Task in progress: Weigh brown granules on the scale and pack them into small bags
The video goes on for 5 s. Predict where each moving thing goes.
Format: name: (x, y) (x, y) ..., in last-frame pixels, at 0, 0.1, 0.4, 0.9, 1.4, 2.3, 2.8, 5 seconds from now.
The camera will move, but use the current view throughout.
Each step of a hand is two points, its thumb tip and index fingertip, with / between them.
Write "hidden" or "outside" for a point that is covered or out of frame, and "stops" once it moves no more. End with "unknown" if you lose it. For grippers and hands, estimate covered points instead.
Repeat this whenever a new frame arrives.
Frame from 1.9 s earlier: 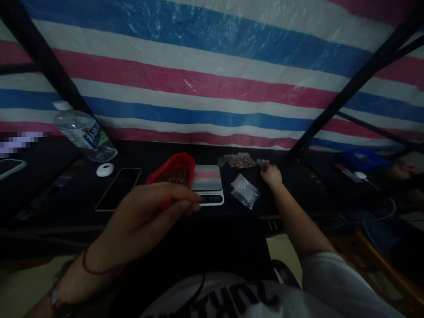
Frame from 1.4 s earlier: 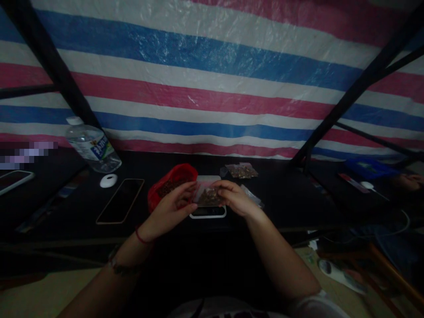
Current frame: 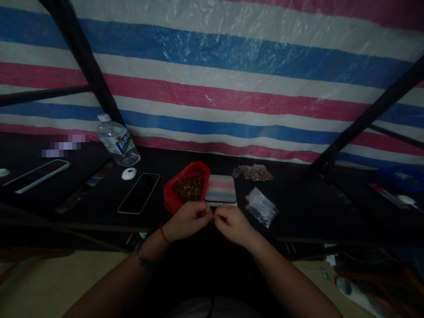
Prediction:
small clear bag of brown granules: (213, 213) (212, 213) (208, 201) (192, 186) (186, 181) (191, 181) (210, 182) hidden
stack of empty clear zip bags: (262, 207) (262, 207) (262, 207) (262, 207) (262, 207) (262, 207) (262, 207) (271, 201)
left hand: (211, 216)/(208, 222) (208, 216)/(205, 223) (197, 204)/(199, 212) (178, 182)/(178, 178) (188, 194)/(179, 174) (192, 194)/(182, 173) (201, 185)/(195, 170) (262, 197)/(262, 180)
right hand: (216, 215)/(218, 225) (219, 213)/(220, 221) (215, 202)/(214, 200) (205, 185)/(205, 180) (192, 171)/(187, 171) (201, 174)/(196, 174) (221, 181)/(221, 180) (275, 207)/(282, 190)

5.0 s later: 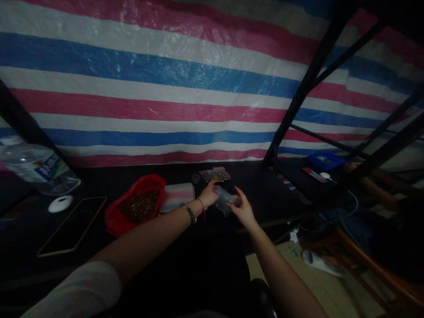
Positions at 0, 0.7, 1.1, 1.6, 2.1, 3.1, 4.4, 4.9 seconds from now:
stack of empty clear zip bags: (225, 200) (227, 201) (227, 198) (225, 198) (226, 203) (230, 204) (229, 206) (231, 208)
left hand: (219, 198)/(219, 182) (219, 201)/(223, 195) (223, 200)/(224, 192) (217, 196)/(218, 193) (221, 205)/(222, 196) (220, 205)/(222, 201) (220, 210)/(222, 197) (223, 207)/(225, 204)
right hand: (229, 204)/(234, 187) (232, 207)/(226, 200) (229, 204)/(228, 199) (227, 204)/(226, 198) (225, 207)/(225, 202) (242, 199)/(239, 196) (231, 213)/(228, 204) (234, 210)/(231, 204)

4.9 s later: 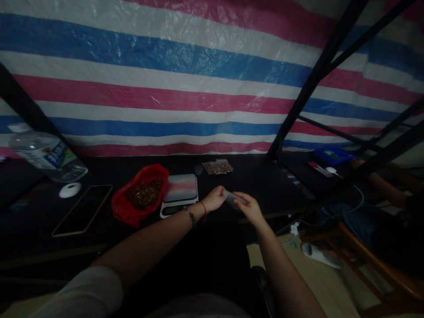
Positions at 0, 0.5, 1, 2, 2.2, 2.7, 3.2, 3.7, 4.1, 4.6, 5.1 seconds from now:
small clear bag of brown granules: hidden hidden hidden hidden hidden (219, 166) (212, 164) (173, 201) (174, 209) (168, 214) (172, 216)
left hand: (225, 198)/(227, 195) (133, 230)/(150, 226) (110, 291)/(110, 298) (118, 289)/(125, 291) (117, 279)/(124, 289) (152, 211)/(161, 219) (160, 212)/(169, 207) (163, 209)/(164, 212) (165, 215)/(165, 220) (170, 214)/(167, 222) (171, 218)/(165, 228)
right hand: (236, 201)/(233, 195) (240, 193)/(240, 186) (140, 295)/(130, 260) (184, 266)/(177, 254) (183, 263)/(176, 253) (219, 170)/(220, 161) (211, 162)/(212, 161) (178, 193)/(181, 191) (179, 198)/(183, 190) (165, 223)/(169, 218) (178, 215)/(180, 221)

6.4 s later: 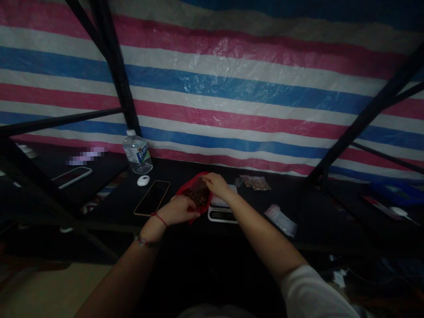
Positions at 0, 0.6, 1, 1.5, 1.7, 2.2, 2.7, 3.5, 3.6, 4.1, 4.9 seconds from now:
stack of empty clear zip bags: (281, 220) (281, 220) (281, 220) (281, 220) (281, 220) (282, 220) (285, 214) (287, 212) (286, 214) (286, 217) (286, 217)
small clear bag of brown granules: (199, 188) (199, 187) (207, 179) (235, 208) (267, 217) hidden hidden hidden hidden hidden hidden
small clear bag of brown granules: hidden hidden hidden hidden hidden hidden hidden hidden hidden (260, 183) (226, 203)
left hand: (198, 212)/(194, 214) (193, 205)/(193, 209) (201, 199)/(199, 191) (228, 210)/(226, 197) (258, 217)/(258, 203) (275, 219)/(275, 207) (275, 211)/(275, 206) (275, 211)/(273, 204) (274, 210)/(270, 202) (228, 195)/(228, 194) (220, 202)/(220, 198)
right hand: (205, 178)/(199, 176) (206, 180)/(200, 179) (215, 176)/(212, 175) (248, 201)/(244, 194) (281, 211)/(275, 204) (286, 221)/(284, 213) (289, 216)/(285, 212) (287, 213)/(286, 208) (286, 215)/(285, 208) (261, 187)/(266, 184) (231, 208)/(226, 190)

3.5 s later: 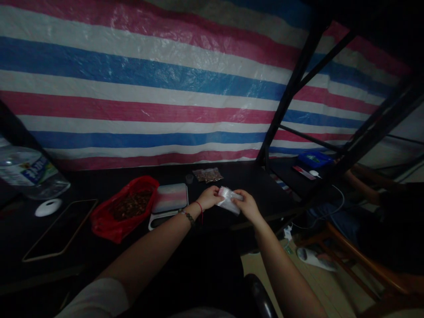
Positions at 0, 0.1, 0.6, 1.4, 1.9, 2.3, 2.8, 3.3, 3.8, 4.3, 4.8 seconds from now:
stack of empty clear zip bags: (229, 200) (229, 201) (224, 207) stops
small clear bag of brown granules: hidden hidden (210, 176) (157, 210) (160, 217) (162, 214) (161, 221) (159, 215) (132, 202) (131, 199) (131, 197)
left hand: (223, 200)/(222, 194) (222, 200)/(220, 193) (164, 200)/(167, 198) (145, 212)/(150, 206) (151, 224)/(146, 228) (154, 219)/(153, 225) (162, 223)/(158, 233) (144, 218)/(143, 228) (115, 204)/(115, 211) (122, 207)/(123, 205) (121, 208)/(119, 194)
right hand: (233, 199)/(233, 194) (234, 201)/(233, 195) (211, 179)/(216, 176) (164, 214)/(158, 195) (166, 224)/(158, 209) (169, 214)/(167, 208) (164, 224)/(160, 233) (171, 214)/(167, 212) (145, 202)/(149, 195) (142, 186)/(139, 186) (142, 183)/(138, 183)

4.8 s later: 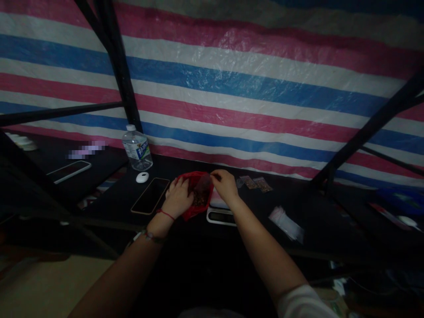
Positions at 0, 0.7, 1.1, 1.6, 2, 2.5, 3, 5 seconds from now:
stack of empty clear zip bags: (286, 224) (286, 224) (286, 224) (290, 226) (283, 223) (292, 211) (292, 217) (298, 222)
small clear bag of brown granules: (203, 186) (206, 184) (255, 213) (288, 223) hidden hidden hidden hidden
left hand: (192, 192)/(190, 180) (197, 186)/(197, 185) (248, 211)/(248, 200) (288, 220)/(291, 213) unknown
right hand: (213, 176)/(209, 175) (217, 181)/(216, 179) (263, 212)/(263, 205) (302, 227)/(299, 221) (289, 228)/(290, 216) (297, 218)/(294, 215) (291, 220)/(289, 216) unknown

